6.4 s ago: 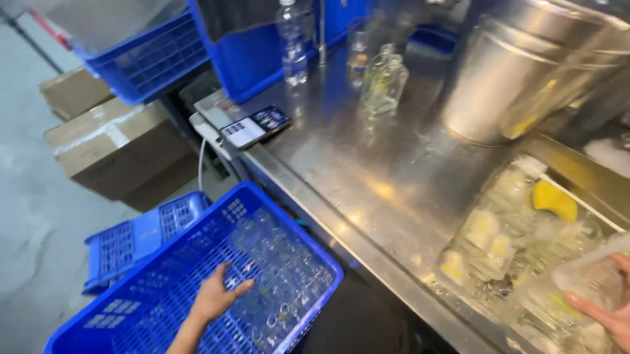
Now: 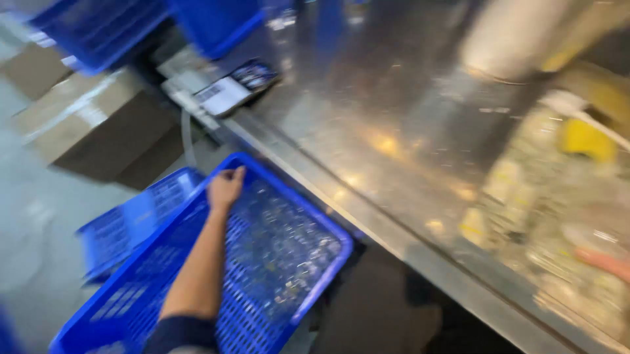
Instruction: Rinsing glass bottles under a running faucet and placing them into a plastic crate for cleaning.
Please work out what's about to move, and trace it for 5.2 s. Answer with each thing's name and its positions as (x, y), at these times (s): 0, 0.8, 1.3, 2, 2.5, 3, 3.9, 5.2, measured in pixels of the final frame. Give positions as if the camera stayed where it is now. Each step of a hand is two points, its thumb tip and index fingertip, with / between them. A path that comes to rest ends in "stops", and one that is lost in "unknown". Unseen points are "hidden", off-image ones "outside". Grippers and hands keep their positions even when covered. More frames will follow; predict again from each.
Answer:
pair of clear glass bottles with yellow print: (594, 241) (608, 229) (609, 227) (598, 225) (604, 224) (604, 221) (604, 226) (593, 185)
left hand: (242, 166)/(238, 173) outside/(609, 203) outside/(608, 207) (627, 257)/(597, 189) outside/(600, 189) (629, 253)/(605, 184) (625, 257)/(597, 194) (573, 204)/outside
right hand: (553, 244)/(570, 194) (579, 239)/(620, 195) (593, 231)/(618, 188) outside outside outside outside outside

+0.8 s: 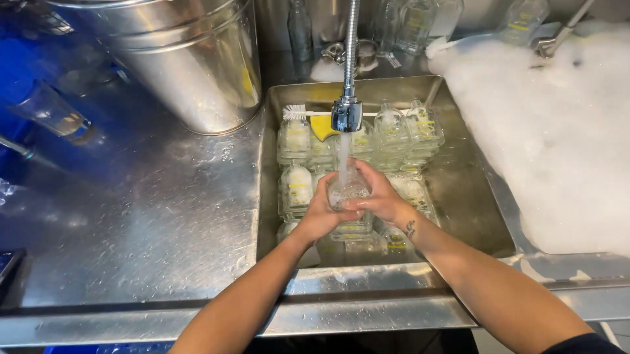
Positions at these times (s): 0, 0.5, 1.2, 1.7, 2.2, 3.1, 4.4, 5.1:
pair of clear glass bottles with yellow print: (348, 192) (344, 193) (338, 196) (337, 194) (336, 193) (341, 194) (289, 190) (290, 170)
pair of clear glass bottles with yellow print: (392, 128) (392, 128) (392, 128) (383, 131) (380, 134) (450, 105) (386, 172) (350, 243)
left hand: (368, 217)/(340, 173) (370, 217)/(341, 176) (357, 209)/(327, 170) (357, 209)/(327, 169) (353, 207)/(326, 165) (358, 208)/(329, 173) (288, 210)/(330, 182) (281, 192)/(330, 167)
right hand: (340, 210)/(343, 163) (334, 205)/(335, 162) (402, 138)/(409, 163) (401, 128)/(406, 145) (395, 117)/(401, 136) (484, 125)/(459, 121) (381, 186)/(375, 162) (350, 206)/(342, 197)

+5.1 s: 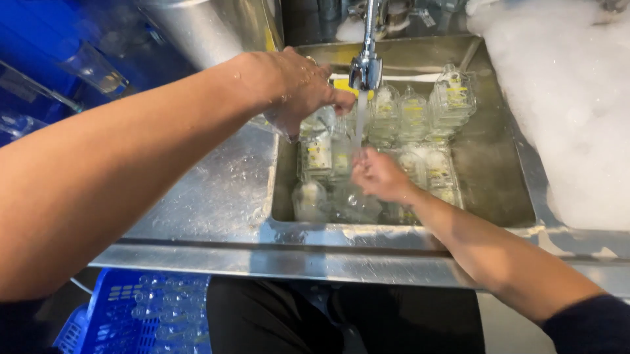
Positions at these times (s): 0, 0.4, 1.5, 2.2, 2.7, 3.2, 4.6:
pair of clear glass bottles with yellow print: (300, 116) (292, 138) (310, 158) (308, 140) (317, 126) (307, 89) (284, 110)
pair of clear glass bottles with yellow print: (354, 192) (350, 201) (346, 209) (357, 167) (360, 170) (365, 173) (358, 186)
left hand: (291, 136)/(340, 117) (276, 154)/(316, 131) (283, 169)/(327, 152) (280, 150)/(326, 139) (301, 129)/(345, 127) (318, 137)/(365, 134) (326, 156)/(323, 138)
right hand: (363, 164)/(356, 155) (350, 191)/(343, 177) (366, 223)/(332, 207) (357, 199)/(364, 144) (354, 198)/(361, 140) (346, 199)/(363, 142) (348, 198)/(354, 157)

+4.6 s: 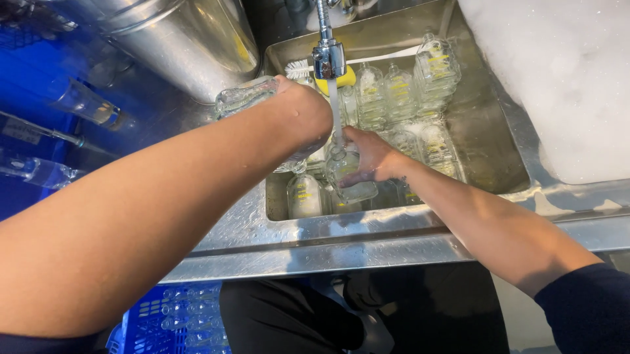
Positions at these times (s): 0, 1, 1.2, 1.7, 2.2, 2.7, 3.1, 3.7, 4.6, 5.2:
pair of clear glass bottles with yellow print: (261, 110) (258, 109) (258, 110) (276, 139) (272, 159) (267, 123) (276, 123) (269, 117) (264, 116) (261, 115)
pair of clear glass bottles with yellow print: (350, 172) (352, 176) (352, 176) (351, 175) (356, 173) (343, 139) (346, 147) (345, 149) stops
left hand: (309, 148)/(305, 130) (296, 148)/(306, 128) (297, 150)/(306, 131) (257, 164)/(285, 139) (251, 182)/(301, 147) (271, 129)/(243, 85) (278, 114)/(257, 99) (268, 107)/(241, 97) (262, 105)/(235, 98) (259, 104)/(232, 97)
right hand: (342, 185)/(343, 143) (341, 189)/(339, 143) (343, 191)/(340, 146) (342, 193)/(337, 141) (346, 190)/(345, 137) (339, 163)/(350, 118) (333, 161)/(350, 120) (332, 161)/(347, 125) stops

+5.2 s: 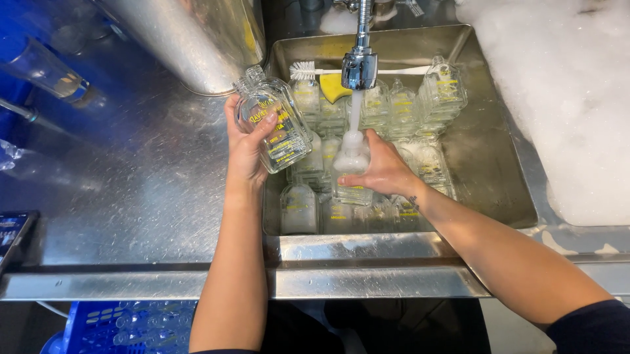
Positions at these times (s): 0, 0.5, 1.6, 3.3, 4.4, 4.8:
pair of clear glass bottles with yellow print: (274, 123) (273, 123) (275, 123) (293, 97) (351, 170) (354, 171)
pair of clear glass bottles with yellow print: (352, 172) (354, 172) (354, 178) hidden (473, 88) (485, 93)
left hand: (275, 111)/(242, 98) (275, 111)/(242, 98) (276, 111)/(241, 98) (300, 119)/(272, 88) (369, 186)/(338, 126) (373, 189)/(345, 127)

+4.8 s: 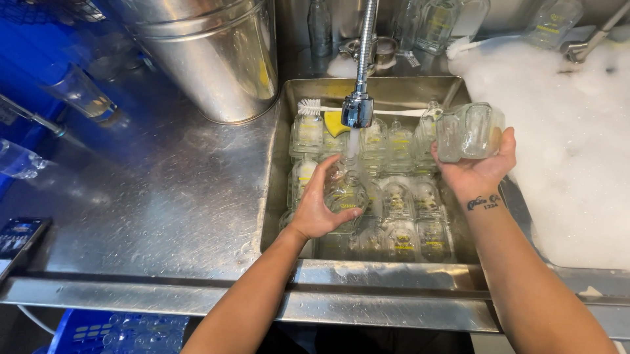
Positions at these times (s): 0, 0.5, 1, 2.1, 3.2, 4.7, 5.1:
pair of clear glass bottles with yellow print: (469, 133) (478, 132) (470, 137) (469, 134) (464, 136) (458, 131) (452, 135)
left hand: (363, 212)/(340, 154) (361, 211)/(345, 158) (360, 210)/(342, 157) (360, 212)/(341, 159) (353, 211)/(337, 161) (354, 201)/(336, 157) (354, 202)/(336, 157)
right hand: (509, 129)/(474, 124) (509, 125)/(475, 119) (504, 119)/(471, 108) (510, 121)/(475, 111) (497, 124)/(471, 114) (495, 116)/(466, 107) (486, 118)/(460, 112)

